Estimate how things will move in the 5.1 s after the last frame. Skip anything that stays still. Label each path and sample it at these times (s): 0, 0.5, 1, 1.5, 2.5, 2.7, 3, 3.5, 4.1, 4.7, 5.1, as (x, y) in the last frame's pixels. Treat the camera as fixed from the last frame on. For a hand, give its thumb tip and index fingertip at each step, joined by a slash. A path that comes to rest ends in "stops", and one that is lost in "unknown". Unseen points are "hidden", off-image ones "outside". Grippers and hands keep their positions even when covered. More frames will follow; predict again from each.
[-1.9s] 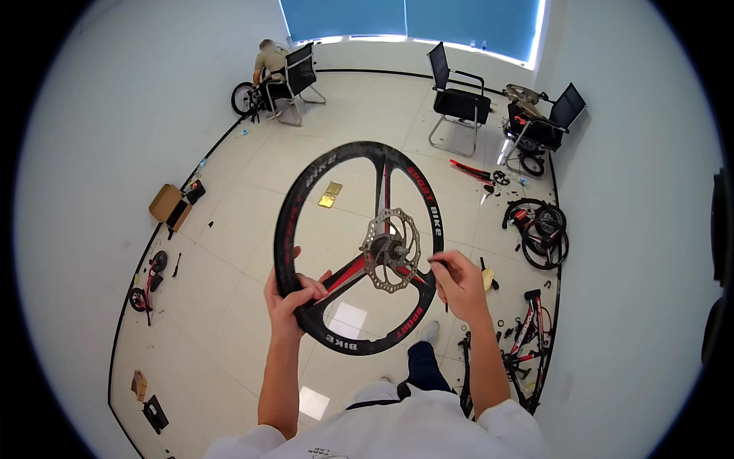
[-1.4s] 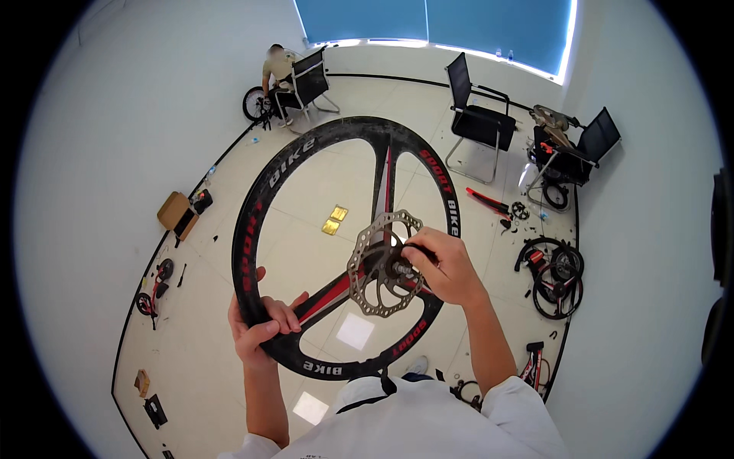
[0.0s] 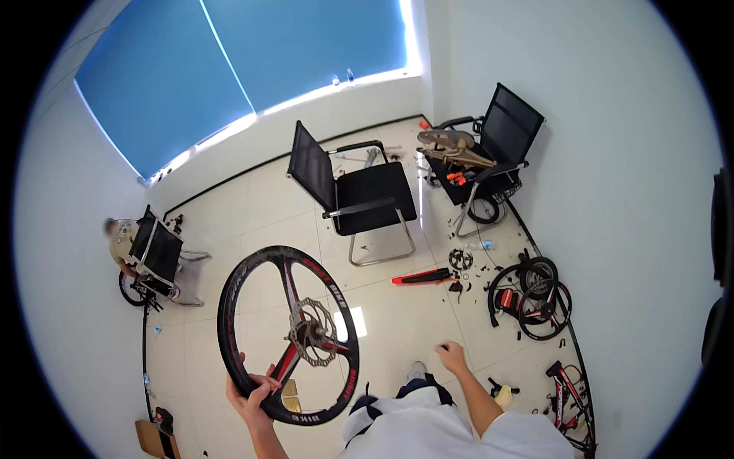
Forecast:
black and red three-spoke bike wheel with brake disc: (296, 334) (347, 203) (389, 123) (416, 83) (458, 133) stops
larger black hex key: (444, 348) (473, 379) (464, 342) (455, 306) (404, 241) (410, 243) hidden hidden hidden hidden (445, 213)
left hand: (265, 384)/(241, 351) (316, 205)/(309, 190) (366, 117)/(363, 107) (396, 77)/(398, 69) (451, 116)/(460, 116) (453, 116)/(457, 116) (448, 107)/(449, 105) (408, 112)/(411, 110) (382, 155)/(380, 156) (381, 157)/(378, 158) (384, 153)/(383, 154)
right hand: (436, 347)/(440, 349) (475, 359)/(472, 364) (453, 358)/(449, 359) (467, 294)/(462, 295) (418, 242)/(413, 242) (423, 243)/(418, 243) (459, 215)/(455, 219) (456, 204)/(461, 209) (459, 203)/(461, 209) (458, 197)/(464, 205) (456, 199)/(454, 204)

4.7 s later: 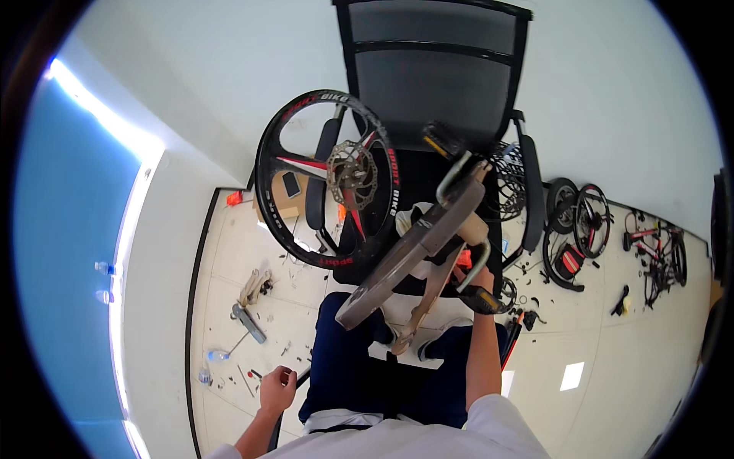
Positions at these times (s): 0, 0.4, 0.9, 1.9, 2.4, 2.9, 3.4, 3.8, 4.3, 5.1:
hex key set in orange holder: (463, 262) (462, 269) (536, 371) outside outside outside (411, 453) (396, 434) (399, 426) (394, 426)
larger black hex key: hidden (471, 308) hidden hidden hidden hidden (446, 405) (448, 398) (446, 391) (477, 377)
left hand: (293, 376)/(291, 377) (290, 370)/(290, 370) (479, 381)/(490, 368) (438, 399)/(429, 375) (450, 399)/(437, 371) (450, 411)/(444, 386) (441, 394)/(430, 369) (436, 397)/(421, 371) (437, 393)/(427, 366) (402, 365)/(418, 362)
right hand: (457, 268)/(470, 263) (457, 274)/(456, 279) (519, 358)/(522, 360) (436, 395)/(441, 386) (452, 387)/(457, 379) (464, 387)/(468, 379) (443, 394)/(449, 386) (447, 389)/(448, 383) (450, 378)/(449, 375) (470, 366)/(469, 360)

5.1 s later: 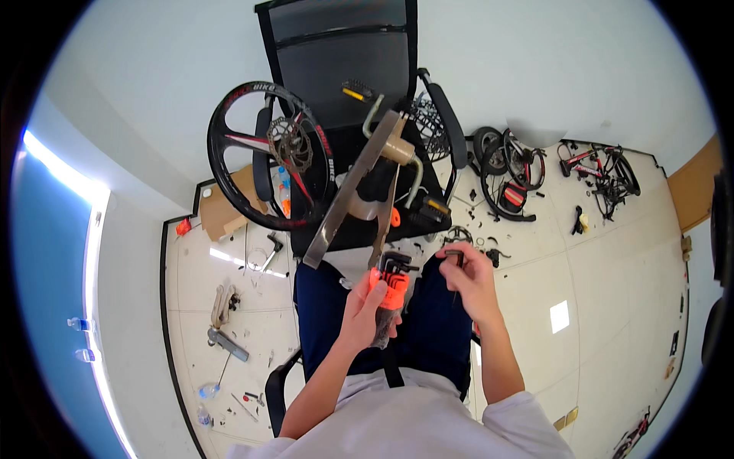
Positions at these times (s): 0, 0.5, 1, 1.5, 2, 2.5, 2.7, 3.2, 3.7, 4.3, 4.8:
hex key set in orange holder: (390, 291) (374, 284) (380, 276) (392, 274) (372, 291) (380, 302) (372, 304) (347, 284) (326, 313) (239, 246) (250, 256)
thin black hex key: hidden hidden hidden hidden hidden (414, 241) (422, 253) (437, 278) (396, 278) (305, 127) (304, 131)
left hand: (380, 279)/(395, 278) (363, 269)/(385, 269) (370, 264)/(386, 262) (387, 267)/(393, 268) (378, 287)/(376, 292) (382, 298)/(382, 303) (372, 296)/(378, 299) (340, 277)/(351, 278) (324, 311)/(329, 309) (253, 232)/(242, 229) (261, 242)/(255, 239)
right hand: (445, 260)/(441, 255) (445, 213)/(436, 215) (397, 189)/(398, 185) (453, 202)/(452, 197) (388, 267)/(387, 260) (434, 224)/(435, 218) (451, 253)/(446, 239) (444, 279)/(440, 275) (425, 272)/(426, 266) (322, 120)/(323, 119) (318, 120)/(318, 119)

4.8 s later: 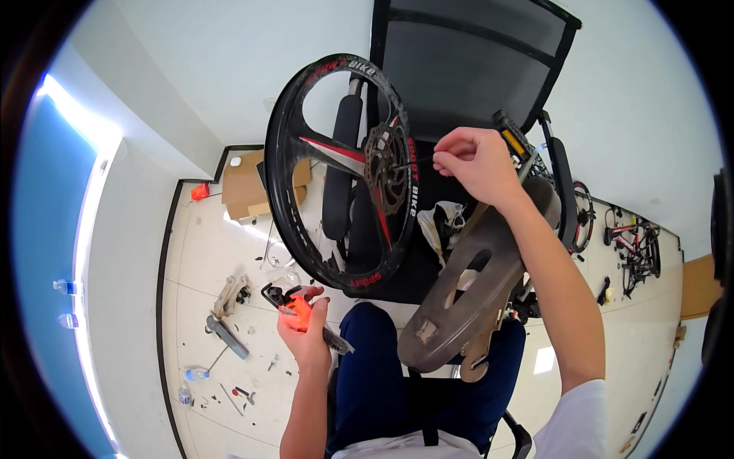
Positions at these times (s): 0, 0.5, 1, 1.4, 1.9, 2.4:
thin black hex key: (415, 162) (414, 163) (413, 164) (412, 164) (414, 181) (407, 137)

